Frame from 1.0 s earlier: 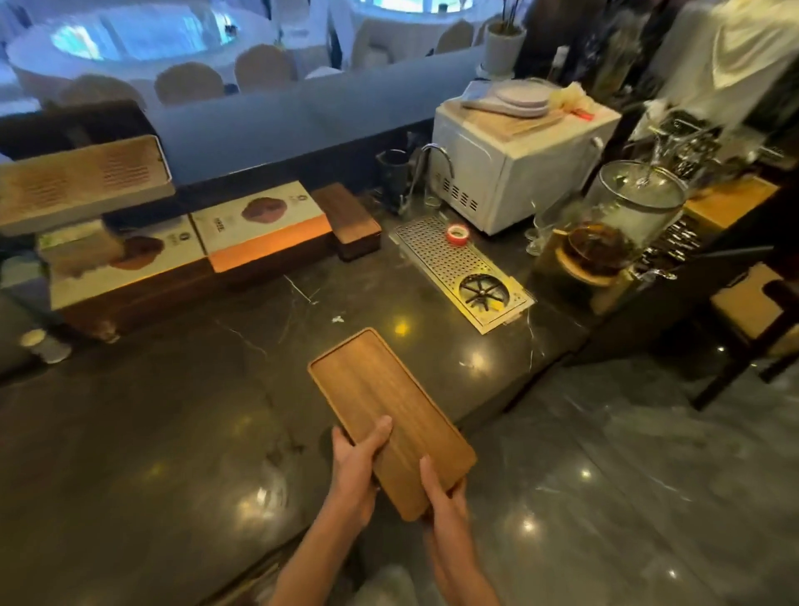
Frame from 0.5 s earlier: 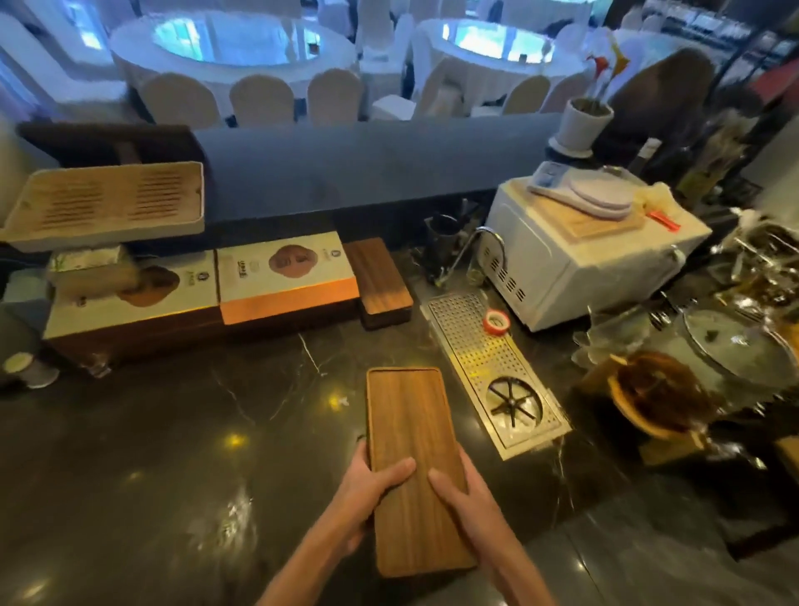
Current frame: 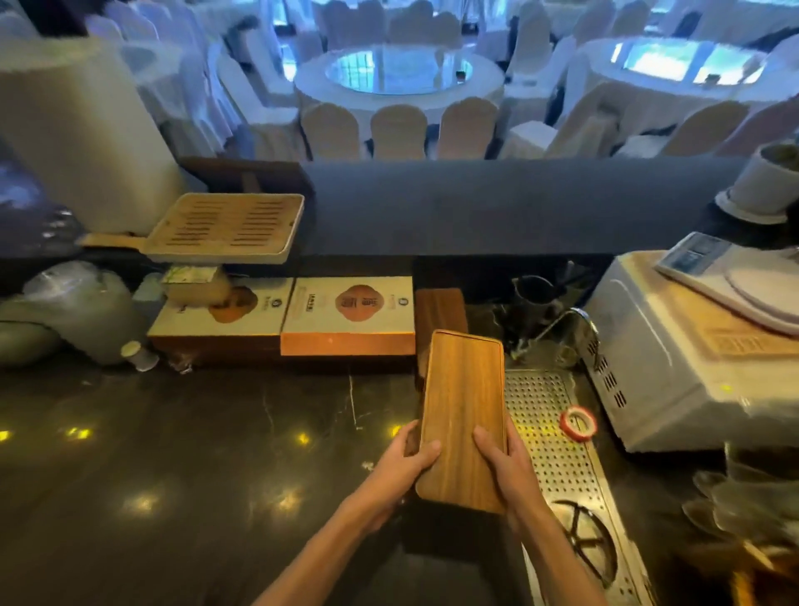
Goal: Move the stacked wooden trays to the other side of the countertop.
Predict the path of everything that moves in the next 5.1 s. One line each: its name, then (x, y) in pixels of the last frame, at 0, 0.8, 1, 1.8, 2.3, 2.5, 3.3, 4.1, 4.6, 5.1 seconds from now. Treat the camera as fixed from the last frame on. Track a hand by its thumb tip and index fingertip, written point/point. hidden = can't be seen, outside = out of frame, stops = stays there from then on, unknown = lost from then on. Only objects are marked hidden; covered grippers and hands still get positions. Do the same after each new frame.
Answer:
stack of rectangular wooden trays: (463, 417) (442, 325) (443, 326) (443, 322) (442, 326) (442, 327) (443, 325) (443, 322) stops
left hand: (444, 443)/(421, 418) (437, 352)/(422, 340) (438, 358)/(421, 344) (430, 353)/(428, 347) (423, 355)/(428, 347) (422, 357)/(426, 349) (423, 353)/(424, 351) (421, 361)/(413, 362) (425, 366)/(421, 367) (439, 399)/(440, 353)
right hand: (472, 431)/(488, 405) (450, 324)/(466, 312) (451, 330)/(471, 315) (463, 314)/(457, 314) (453, 289)/(448, 297) (454, 290)/(448, 297) (460, 300)/(447, 310) (464, 343)/(460, 349) (467, 360)/(462, 361) (449, 387)/(462, 349)

